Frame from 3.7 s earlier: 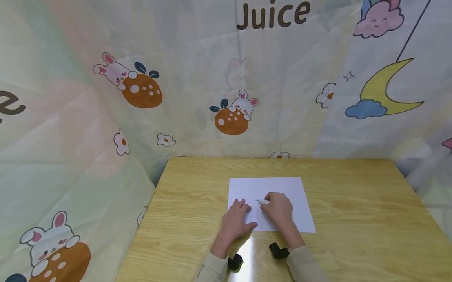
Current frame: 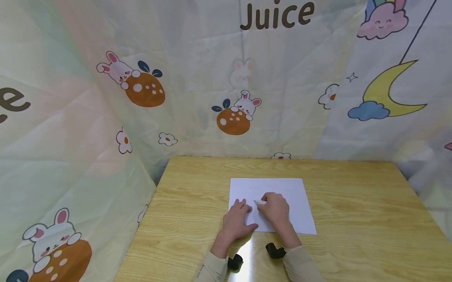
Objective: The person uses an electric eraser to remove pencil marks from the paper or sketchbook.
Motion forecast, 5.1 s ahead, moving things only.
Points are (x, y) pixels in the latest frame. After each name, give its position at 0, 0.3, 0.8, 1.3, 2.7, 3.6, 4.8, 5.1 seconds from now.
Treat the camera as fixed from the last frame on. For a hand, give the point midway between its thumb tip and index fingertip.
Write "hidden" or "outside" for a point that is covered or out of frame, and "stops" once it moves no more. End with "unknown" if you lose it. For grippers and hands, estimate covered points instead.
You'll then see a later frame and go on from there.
white electric eraser: (261, 202) (261, 202) (264, 204) (263, 202) (270, 199) (274, 199) (311, 191) (325, 191)
right hand: (264, 206) (264, 206) (266, 206) (267, 207) (272, 201) (276, 201) (312, 192) (326, 191)

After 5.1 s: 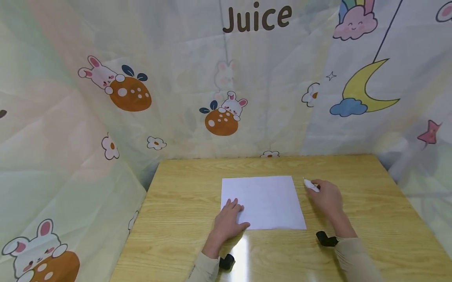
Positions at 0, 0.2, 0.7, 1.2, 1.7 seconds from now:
white electric eraser: (311, 186) (319, 186) (331, 184) (342, 185) hidden
right hand: (312, 186) (319, 186) (332, 185) (344, 186) unknown

